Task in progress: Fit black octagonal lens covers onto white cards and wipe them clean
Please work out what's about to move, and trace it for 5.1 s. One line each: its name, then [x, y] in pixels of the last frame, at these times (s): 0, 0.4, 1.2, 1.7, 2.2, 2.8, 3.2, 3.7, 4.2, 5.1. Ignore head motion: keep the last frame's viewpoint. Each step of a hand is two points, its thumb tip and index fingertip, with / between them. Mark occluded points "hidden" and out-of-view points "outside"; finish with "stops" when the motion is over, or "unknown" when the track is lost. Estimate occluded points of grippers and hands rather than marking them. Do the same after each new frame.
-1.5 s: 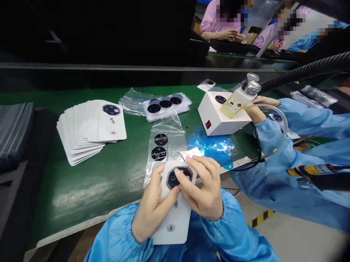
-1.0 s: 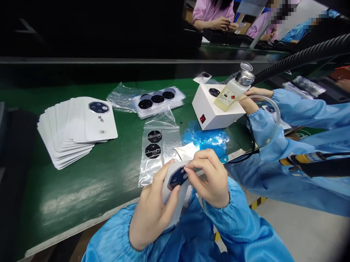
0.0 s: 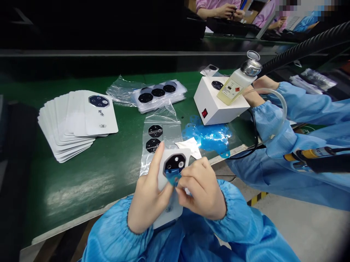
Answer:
white card with octagonal camera module: [172, 189] [177, 190] [244, 202] [287, 197] [165, 196] [143, 193] [140, 195] [139, 196] [137, 194] [145, 180]
blue protective film: [174, 177] [217, 140] hidden hidden hidden hidden hidden hidden hidden hidden
white wiping cloth: [189, 148] [189, 148] [184, 144] [188, 147] [182, 145] [183, 149] [180, 162] [178, 166] [170, 171] [148, 183]
left hand: [170, 178]/[162, 143] [180, 168]/[162, 141] [250, 179]/[238, 151] [299, 175]/[294, 166] [167, 171]/[147, 146] [148, 175]/[121, 142] [148, 180]/[117, 143] [148, 183]/[117, 144] [148, 184]/[114, 147] [158, 184]/[123, 153]
right hand: [179, 186]/[180, 190] [219, 139]/[218, 141] [175, 146]/[178, 140] [177, 142]/[181, 140] [177, 146]/[178, 144] [189, 140]/[190, 141] [190, 154]/[189, 152] [186, 157]/[186, 156] [183, 158]/[182, 156] [157, 178]/[151, 185]

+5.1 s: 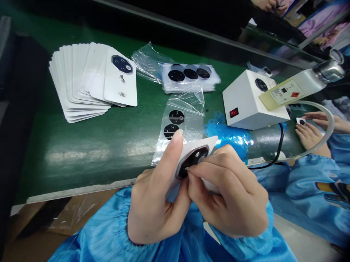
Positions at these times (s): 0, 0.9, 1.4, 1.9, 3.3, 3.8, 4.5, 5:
white card with octagonal camera module: [186, 175] [189, 201] [180, 198] [171, 195] [140, 204] [143, 204] [141, 193] [146, 193]
white wiping cloth: [208, 185] [213, 189] [216, 192] [226, 157] hidden hidden hidden hidden
left hand: [189, 180]/[173, 133] [194, 186]/[174, 127] unknown

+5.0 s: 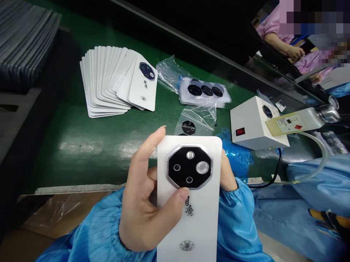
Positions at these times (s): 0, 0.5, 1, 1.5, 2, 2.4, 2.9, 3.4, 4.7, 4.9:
white card with octagonal camera module: [189, 202] [191, 193] [190, 179] [190, 180] [191, 206] [154, 177] [183, 196] [185, 199] [182, 199] [180, 196]
white wiping cloth: hidden [230, 174] [209, 179] [208, 180] [241, 162] [199, 154] hidden hidden hidden hidden
black octagonal lens cover: [184, 138] [184, 138] [184, 138] [184, 138] [184, 138] [184, 138] [184, 138] [184, 138] [200, 135] [202, 134]
left hand: [188, 185]/[165, 130] [192, 180]/[176, 130] [190, 177]/[186, 133] [188, 178]/[192, 135] [191, 185]/[181, 132] [162, 159]/[129, 114] [182, 180]/[170, 132] [182, 182]/[167, 132] [182, 180]/[165, 130] [181, 179]/[166, 130]
right hand: [203, 156]/[200, 156] [229, 166]/[232, 167] [200, 170]/[197, 172] [198, 166]/[193, 168] [233, 155]/[236, 157] [193, 154]/[193, 152] [189, 146]/[187, 135] [187, 146]/[188, 137] [191, 149]/[192, 138] [203, 146]/[208, 133]

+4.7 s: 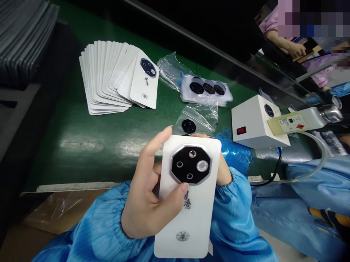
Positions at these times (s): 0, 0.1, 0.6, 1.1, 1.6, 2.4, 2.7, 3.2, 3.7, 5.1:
white card with octagonal camera module: [186, 198] [184, 196] [185, 191] [182, 190] [180, 192] [180, 193] [180, 193] [182, 194] [185, 195] hidden
black octagonal lens cover: [202, 134] [204, 133] [209, 161] [194, 164] [194, 166] [195, 166] [195, 167] [198, 168] [201, 169] [223, 172]
left hand: [185, 179]/[169, 129] [185, 178]/[171, 129] [176, 158]/[172, 127] [176, 159]/[178, 131] [176, 162]/[177, 131] unknown
right hand: [193, 148]/[194, 137] [205, 145]/[210, 132] [202, 174]/[219, 149] [191, 179]/[204, 155] [193, 178]/[201, 155] [196, 179]/[202, 155] [197, 179]/[202, 155] [198, 181]/[204, 157] [198, 182]/[207, 159] [225, 186]/[226, 159]

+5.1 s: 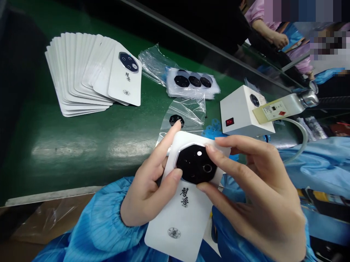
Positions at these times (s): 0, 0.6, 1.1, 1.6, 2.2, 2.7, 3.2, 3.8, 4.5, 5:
white card with octagonal camera module: hidden [190, 196] [190, 195] [196, 197] [198, 195] [205, 199] [206, 199] [205, 201] [203, 205] [203, 205]
black octagonal lens cover: [196, 164] [201, 162] [200, 160] [205, 167] [204, 162] [209, 162] [209, 164] [208, 162] [209, 165] [210, 168]
right hand: [207, 177]/[205, 151] [218, 175]/[210, 150] [216, 173]/[212, 148] [240, 167]/[252, 128] [228, 162]/[223, 164] [212, 185]/[211, 180] [209, 186]/[212, 185] [208, 184]/[213, 188] [227, 178]/[207, 188] [231, 179]/[206, 186]

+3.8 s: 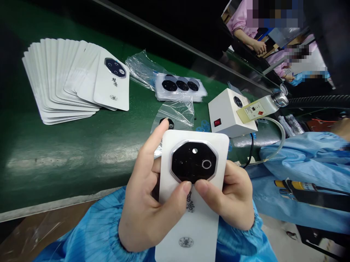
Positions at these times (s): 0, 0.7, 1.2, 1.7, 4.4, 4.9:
white card with octagonal camera module: [190, 198] [188, 202] [189, 204] [261, 218] [269, 124] outside
black octagonal lens cover: [194, 162] [195, 164] [196, 166] [242, 160] [167, 122] [205, 66]
left hand: [190, 176]/[165, 120] [185, 169]/[169, 124] [180, 167]/[171, 129] [262, 146]/[251, 106] [209, 79]/[203, 98] [174, 106]/[177, 111]
right hand: [193, 181]/[197, 185] [207, 175]/[191, 186] [211, 175]/[190, 184] [305, 191]/[263, 198] [195, 95]/[191, 112] [204, 55]/[199, 60]

